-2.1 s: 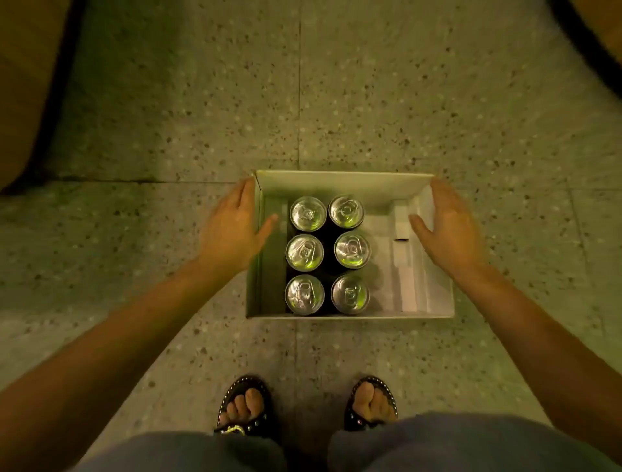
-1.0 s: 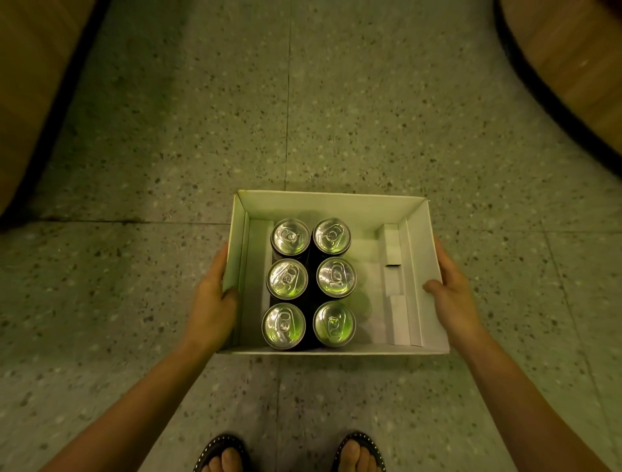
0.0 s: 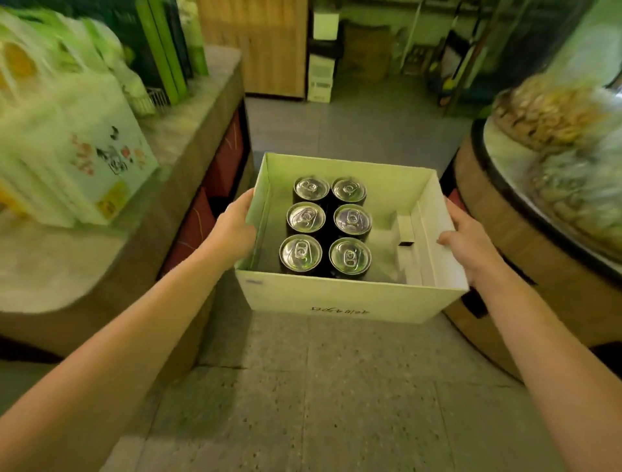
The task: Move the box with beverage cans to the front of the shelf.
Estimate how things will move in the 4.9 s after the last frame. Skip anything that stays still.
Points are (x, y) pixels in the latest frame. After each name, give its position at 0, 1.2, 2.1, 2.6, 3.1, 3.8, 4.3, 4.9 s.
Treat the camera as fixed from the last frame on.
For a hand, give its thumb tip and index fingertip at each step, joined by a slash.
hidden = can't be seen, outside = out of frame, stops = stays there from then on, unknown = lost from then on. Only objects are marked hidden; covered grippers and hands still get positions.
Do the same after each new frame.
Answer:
white cardboard box: (348, 241) (339, 37) outside outside outside outside (206, 7) (216, 78)
black Pepsi can: (310, 197) (318, 6) outside outside outside outside (199, 1) (211, 73)
black Pepsi can: (347, 198) (335, 15) outside outside outside outside (209, 8) (219, 78)
black Pepsi can: (305, 224) (318, 13) outside outside outside outside outside (207, 72)
black Pepsi can: (351, 226) (340, 18) outside outside outside outside (205, 4) (215, 76)
black Pepsi can: (300, 257) (321, 14) outside outside outside outside outside (204, 66)
black Pepsi can: (349, 260) (342, 26) outside outside outside outside (202, 7) (213, 79)
left hand: (260, 226)/(272, 187) (289, 19)/(288, 2) outside outside outside outside (186, 10)/(188, 3) (200, 79)/(203, 74)
right hand: (440, 234)/(436, 187) (387, 20)/outside outside outside outside outside (223, 10)/(226, 4) (231, 80)/(233, 75)

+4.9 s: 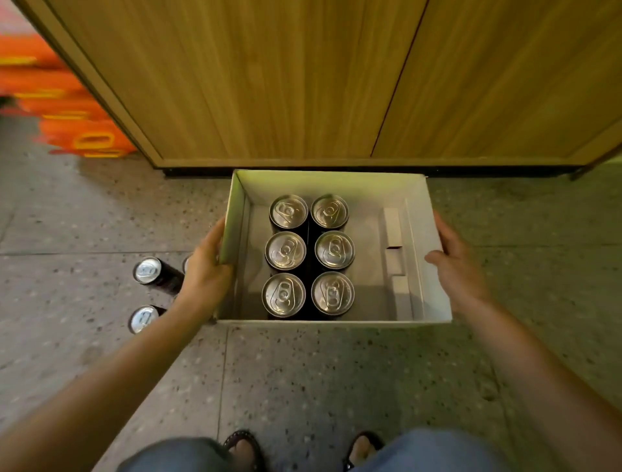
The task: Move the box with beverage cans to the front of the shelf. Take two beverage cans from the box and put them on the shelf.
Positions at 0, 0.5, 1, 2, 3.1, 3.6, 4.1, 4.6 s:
white cardboard box: (332, 249) (324, 282) (313, 282) stops
black Pepsi can: (290, 216) (294, 262) (283, 262) (282, 255) (253, 114) hidden hidden hidden
black Pepsi can: (328, 216) (320, 260) (308, 260) (306, 256) (315, 120) hidden hidden hidden
black Pepsi can: (287, 253) (291, 288) (279, 288) stops
black Pepsi can: (333, 253) (325, 286) (312, 285) stops
black Pepsi can: (285, 296) (291, 319) (279, 317) stops
black Pepsi can: (332, 294) (323, 317) (311, 316) stops
left hand: (229, 265)/(233, 214) (249, 297)/(253, 259) (240, 298)/(244, 258) (293, 263)/(284, 240) (292, 111)/(283, 77) unknown
right hand: (426, 251)/(430, 209) (391, 280)/(395, 249) (377, 280)/(380, 250) (299, 268)/(304, 238) (292, 113)/(309, 85) unknown

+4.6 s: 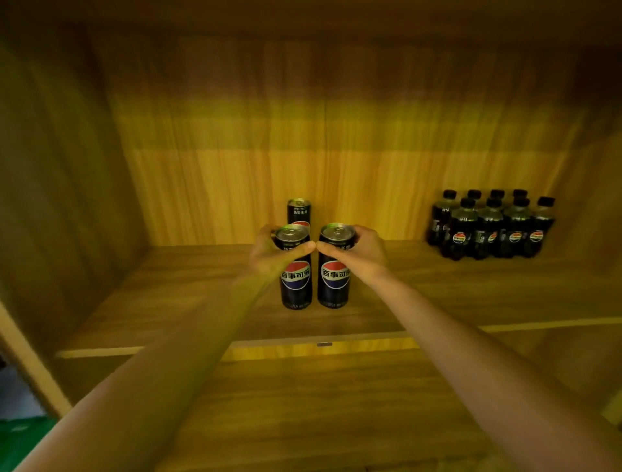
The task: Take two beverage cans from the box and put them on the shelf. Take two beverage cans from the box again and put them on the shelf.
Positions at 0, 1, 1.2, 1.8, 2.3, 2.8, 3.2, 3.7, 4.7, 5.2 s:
black Pepsi can: (294, 268) (298, 262) (297, 264) (298, 251) (300, 236) stops
black Pepsi can: (335, 267) (329, 263) (330, 263) (328, 249) (328, 235) stops
left hand: (314, 243)/(285, 228) (309, 267)/(277, 248) (307, 290)/(283, 269) (310, 282)/(277, 268) (276, 334)/(250, 287) outside outside outside outside outside
right hand: (315, 244)/(330, 233) (315, 257)/(336, 237) (313, 291)/(329, 283) (315, 278)/(338, 271) (308, 315)/(309, 274) outside/(271, 443) outside outside outside outside

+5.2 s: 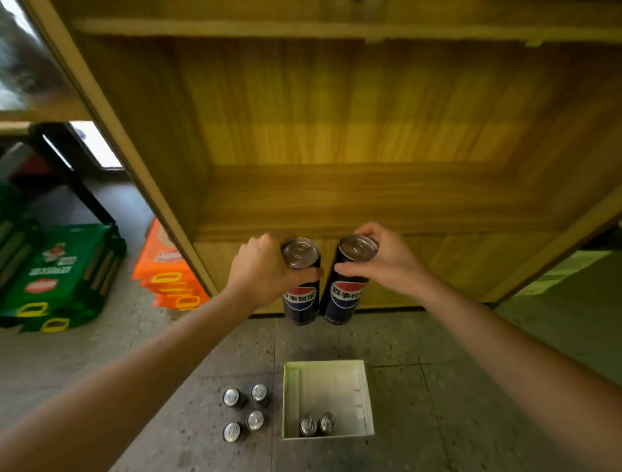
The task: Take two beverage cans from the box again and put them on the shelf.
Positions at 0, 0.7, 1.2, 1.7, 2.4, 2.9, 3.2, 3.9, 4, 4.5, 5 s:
black Pepsi can: (301, 281) outside outside outside outside outside outside outside stops
black Pepsi can: (349, 279) outside outside outside outside outside outside outside stops
left hand: (324, 269)/(306, 244) outside outside outside outside outside outside outside outside (273, 220)/(248, 170) (302, 359)/(292, 330)
right hand: (333, 269)/(347, 236) outside outside outside outside/(388, 4) (362, 5)/(382, 8) outside outside outside (298, 215)/(307, 168) (304, 346)/(308, 319)

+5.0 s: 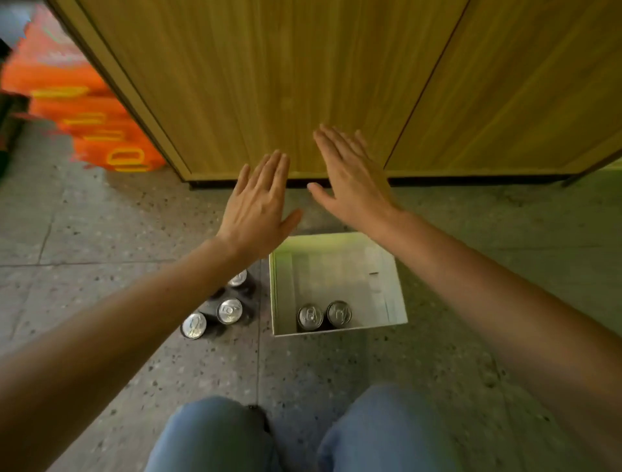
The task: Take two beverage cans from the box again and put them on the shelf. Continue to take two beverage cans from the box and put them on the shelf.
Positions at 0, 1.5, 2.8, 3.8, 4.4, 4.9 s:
black Pepsi can: (310, 317) (311, 286) hidden hidden hidden hidden
black Pepsi can: (337, 314) (340, 285) hidden hidden hidden hidden
left hand: (303, 207)/(283, 153) (328, 277)/(310, 254) unknown
right hand: (307, 180)/(317, 126) (338, 279)/(344, 256) unknown

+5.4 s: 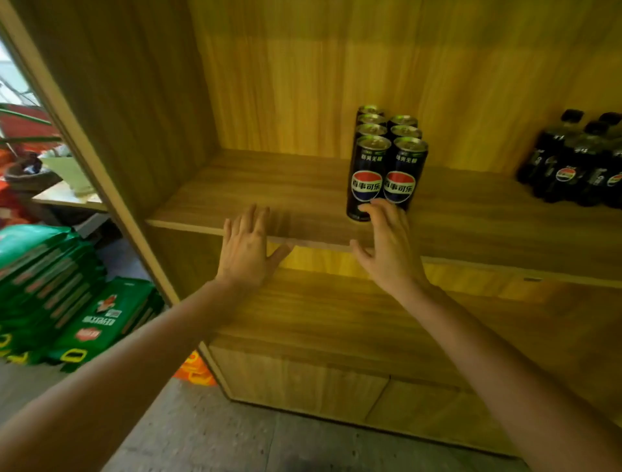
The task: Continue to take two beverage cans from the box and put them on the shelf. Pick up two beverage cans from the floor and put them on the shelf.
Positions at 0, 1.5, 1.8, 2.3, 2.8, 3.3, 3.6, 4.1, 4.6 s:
black Pepsi can: outside outside outside outside (140, 430) (97, 294) (196, 213) (245, 167) (257, 161)
black Pepsi can: outside outside outside outside (189, 442) (175, 302) (249, 219) (279, 163) (289, 166)
left hand: (292, 239)/(266, 201) outside/(216, 461) outside outside/(217, 471) (145, 445)/(141, 397) (121, 281)/(104, 206) (215, 192)/(193, 140) (263, 156)/(252, 127) (274, 149)/(259, 119)
right hand: (350, 238)/(362, 205) outside/(238, 469) outside outside (162, 454)/(194, 398) (133, 271)/(199, 216) (219, 188)/(264, 143) (264, 146)/(284, 116) (272, 152)/(303, 128)

